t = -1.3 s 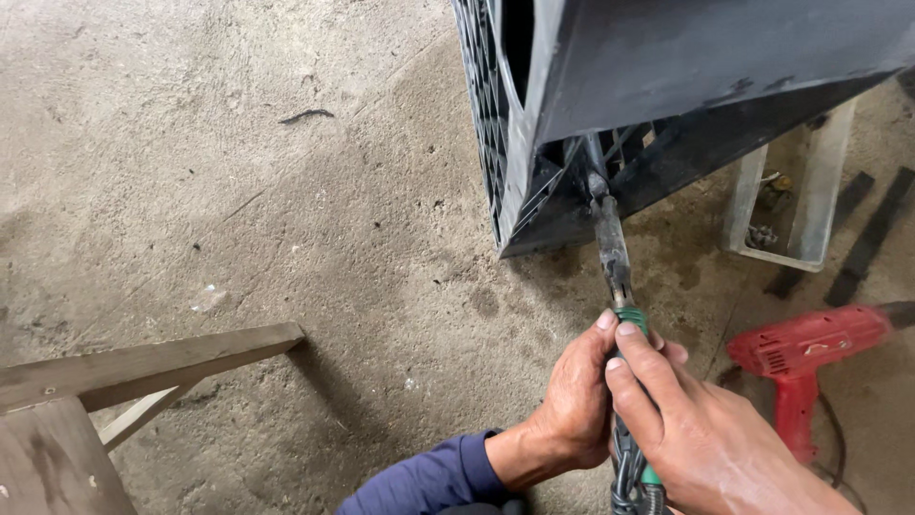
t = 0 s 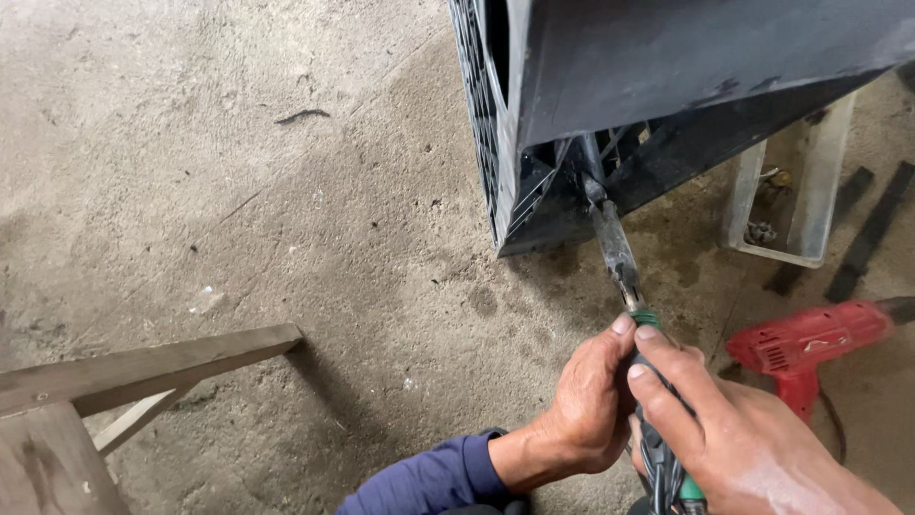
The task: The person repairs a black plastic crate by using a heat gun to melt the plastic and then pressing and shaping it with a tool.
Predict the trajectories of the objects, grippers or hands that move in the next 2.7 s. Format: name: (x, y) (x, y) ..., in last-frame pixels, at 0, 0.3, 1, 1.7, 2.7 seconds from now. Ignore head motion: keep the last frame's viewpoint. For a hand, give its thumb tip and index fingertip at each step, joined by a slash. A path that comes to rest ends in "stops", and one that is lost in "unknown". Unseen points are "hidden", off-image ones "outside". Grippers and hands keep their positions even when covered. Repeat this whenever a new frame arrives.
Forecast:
green-handled soldering iron with flat metal tip: (645, 336) (638, 341) (657, 353) (651, 350) (661, 329)
left hand: (619, 316)/(677, 349) (614, 325)/(665, 361) (638, 338)/(664, 367) (631, 341)/(671, 369) (641, 308)/(668, 331)
right hand: (681, 458)/(643, 368) (672, 450)/(637, 372) (666, 466)/(651, 391) (679, 463)/(652, 389) (676, 480)/(669, 357)

